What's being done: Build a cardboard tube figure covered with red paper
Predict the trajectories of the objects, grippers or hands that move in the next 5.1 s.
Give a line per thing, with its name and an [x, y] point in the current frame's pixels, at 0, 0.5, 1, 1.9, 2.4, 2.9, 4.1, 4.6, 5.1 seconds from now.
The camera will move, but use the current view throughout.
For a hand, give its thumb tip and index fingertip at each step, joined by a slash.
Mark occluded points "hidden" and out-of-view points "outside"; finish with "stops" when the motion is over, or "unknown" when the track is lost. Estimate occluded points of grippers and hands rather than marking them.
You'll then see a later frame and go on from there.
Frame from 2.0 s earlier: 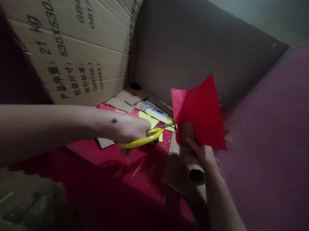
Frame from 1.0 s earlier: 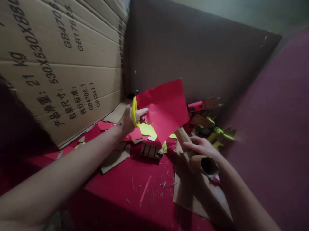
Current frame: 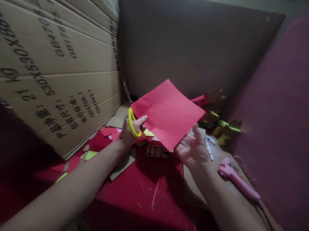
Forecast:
scissors with yellow and red handles: [131, 108] [131, 107] [152, 136] [155, 136] [156, 135] [157, 135] [153, 131] [154, 134] [156, 136]
red paper sheet: [168, 114] [186, 115] [204, 111] [201, 111] [192, 113] [189, 113] [186, 117] [186, 118] [189, 122]
cardboard tube figure with box head: [191, 140] [195, 144] [201, 149] stops
left hand: [148, 116]/[143, 125] [147, 113]/[145, 118] [150, 148]/[148, 151] [155, 145]/[150, 147] [154, 142]/[150, 145] [156, 144]/[152, 145] [152, 138]/[147, 139] unknown
right hand: [193, 123]/[184, 123] [188, 131]/[193, 127] [203, 126]/[207, 123] [197, 127]/[201, 122] [191, 130]/[194, 125] [188, 131]/[191, 125] [197, 128]/[201, 127] [198, 127]/[200, 124] [197, 127]/[200, 124]

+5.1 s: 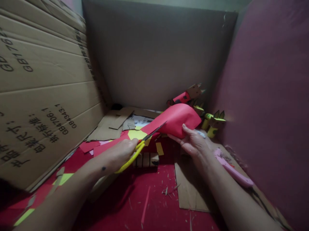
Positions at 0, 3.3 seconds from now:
left hand: [139, 150]/[138, 153] [149, 145]/[150, 148]
right hand: [182, 125]/[185, 121] [184, 116]/[179, 112]

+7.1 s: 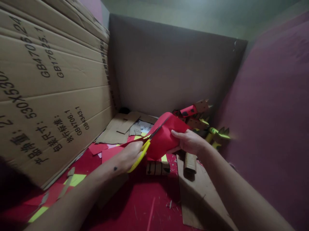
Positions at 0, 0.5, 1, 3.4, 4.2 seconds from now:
scissors with yellow and red handles: [147, 142] [145, 140] [144, 138] [153, 145] [165, 146]
red paper sheet: [165, 135] [163, 136] [159, 136] [188, 143] [189, 142]
left hand: [148, 154]/[145, 156] [145, 150]/[142, 154] [145, 149]/[140, 150] [153, 150]/[150, 152] [161, 152]/[156, 154]
right hand: [170, 132]/[168, 129] [168, 131]/[165, 129] [163, 133]/[161, 130] [200, 138]/[203, 143] [196, 140]/[190, 137]

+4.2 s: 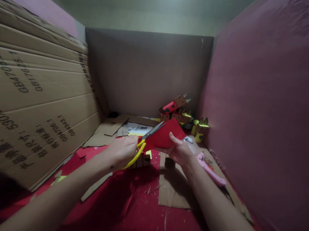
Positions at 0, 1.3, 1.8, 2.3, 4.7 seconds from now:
scissors with yellow and red handles: [142, 141] [148, 137] [127, 129] hidden [114, 149]
red paper sheet: [164, 135] [164, 136] [159, 139] [159, 140] [146, 166]
red paper offcut: hidden hidden [110, 159] [122, 156] [122, 156]
cardboard tube with black stripes: [139, 161] [139, 161] [139, 161] [139, 161] [115, 153]
left hand: [138, 147]/[135, 150] [146, 143]/[142, 144] [127, 133]/[124, 137] unknown
right hand: [169, 132]/[166, 130] [165, 135]/[162, 132] [170, 133]/[171, 138] [171, 133]/[173, 137] [149, 152]/[150, 150]

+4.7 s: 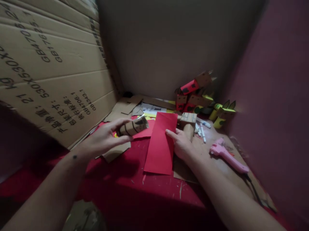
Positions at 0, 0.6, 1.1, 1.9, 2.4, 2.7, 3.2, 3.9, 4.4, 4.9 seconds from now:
red paper sheet: [161, 142] [162, 137] [160, 136] [161, 159] [161, 158] [163, 142] [163, 181] [159, 183] [164, 165] [171, 146]
cardboard tube with black stripes: [132, 127] [160, 162] [161, 164] [155, 163] [151, 163] [151, 165] hidden hidden hidden hidden
left hand: [134, 139]/[137, 127] [154, 167]/[163, 155] [158, 171]/[163, 155] [150, 161]/[148, 155] [152, 150]/[155, 149] [153, 153]/[159, 152] [143, 170]/[155, 164] [146, 171]/[154, 164] [151, 161]/[156, 151] [160, 146]/[162, 145]
right hand: [165, 130]/[166, 129] [164, 132]/[165, 132] [163, 142]/[161, 137] [159, 163]/[153, 149] [159, 160]/[156, 151] [157, 162]/[154, 149] [163, 168]/[155, 159] [161, 173]/[152, 158] [163, 162]/[160, 150] [172, 147]/[168, 141]

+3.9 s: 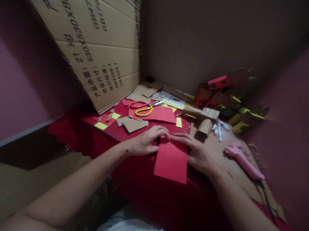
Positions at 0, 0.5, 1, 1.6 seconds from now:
red paper sheet: [172, 159] [180, 146] [191, 131] [187, 130]
left hand: [161, 146]/[171, 143] [169, 138]/[174, 132] [181, 127]/[182, 128] [181, 124]/[184, 125]
right hand: [175, 152]/[170, 137] [180, 142]/[179, 132] [191, 132]/[187, 127] [189, 129]/[190, 125]

